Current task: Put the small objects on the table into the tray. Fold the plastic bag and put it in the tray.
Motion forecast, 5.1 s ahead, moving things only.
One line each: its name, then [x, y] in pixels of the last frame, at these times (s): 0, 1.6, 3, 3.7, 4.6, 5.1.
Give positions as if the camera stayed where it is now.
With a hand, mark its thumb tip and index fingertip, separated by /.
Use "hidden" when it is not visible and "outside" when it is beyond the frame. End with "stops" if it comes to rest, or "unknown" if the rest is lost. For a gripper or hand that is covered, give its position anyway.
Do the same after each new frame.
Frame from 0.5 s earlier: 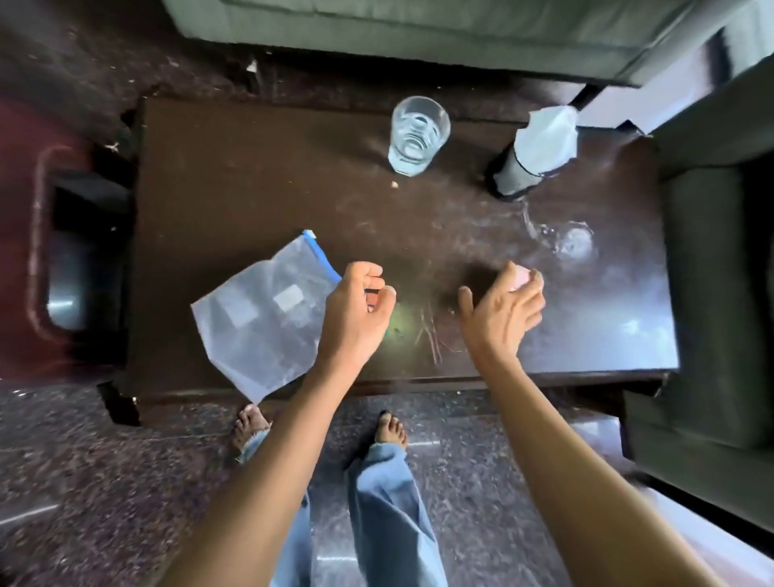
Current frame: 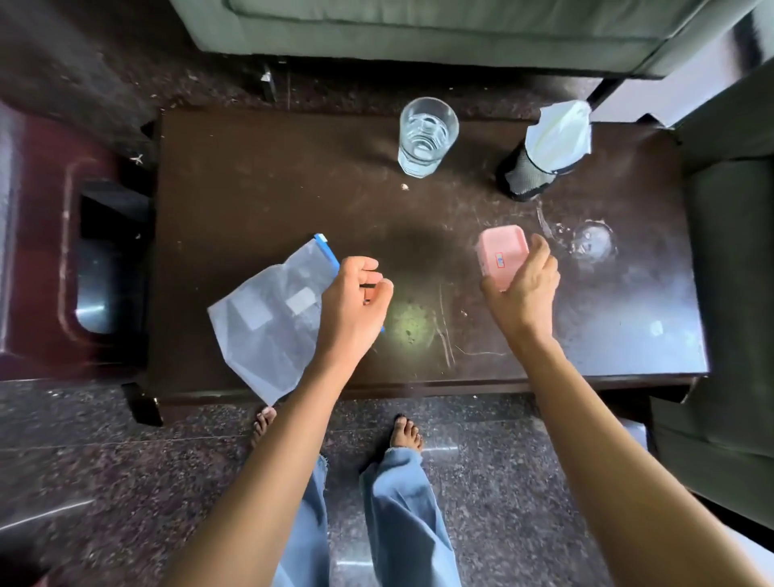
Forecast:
small pink plastic box: [503, 255] outside stops
clear plastic bag with blue zipper: [281, 320] [281, 320] [301, 313] [286, 315] [321, 291] [333, 294]
left hand: [383, 279]/[375, 263] [8, 256]/[3, 247] [290, 332]/[251, 304] [254, 335]/[207, 325] [316, 289]/[303, 264] [326, 286]/[301, 264]
right hand: [493, 277]/[539, 238] outside [285, 317]/[285, 282] [301, 306]/[317, 260] [326, 280]/[299, 291] [342, 287]/[340, 283]

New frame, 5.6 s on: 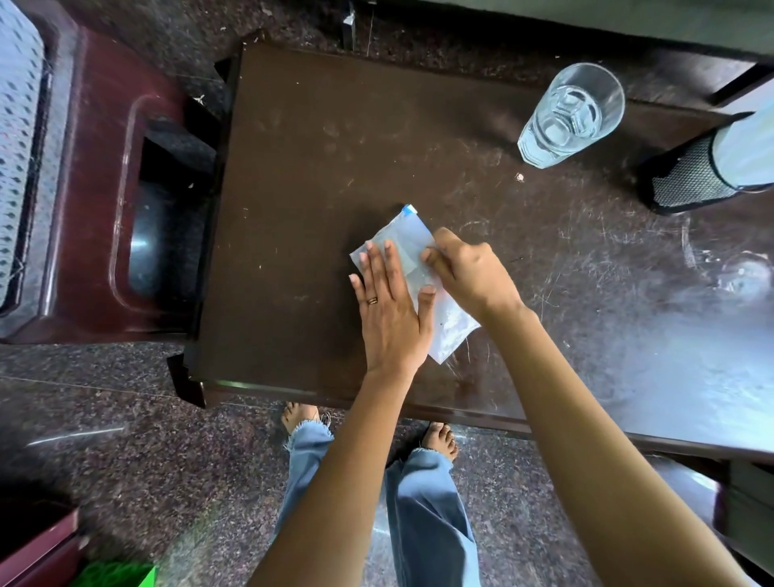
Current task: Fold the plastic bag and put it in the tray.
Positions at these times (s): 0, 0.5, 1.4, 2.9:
clear plastic bag with blue zipper: [415, 284] [412, 278] [423, 279] outside
left hand: [427, 281]/[384, 246] [429, 275]/[401, 240] [410, 262]/[398, 221] outside
right hand: [427, 249]/[445, 259] [431, 240]/[447, 244] [430, 316]/[464, 277] outside

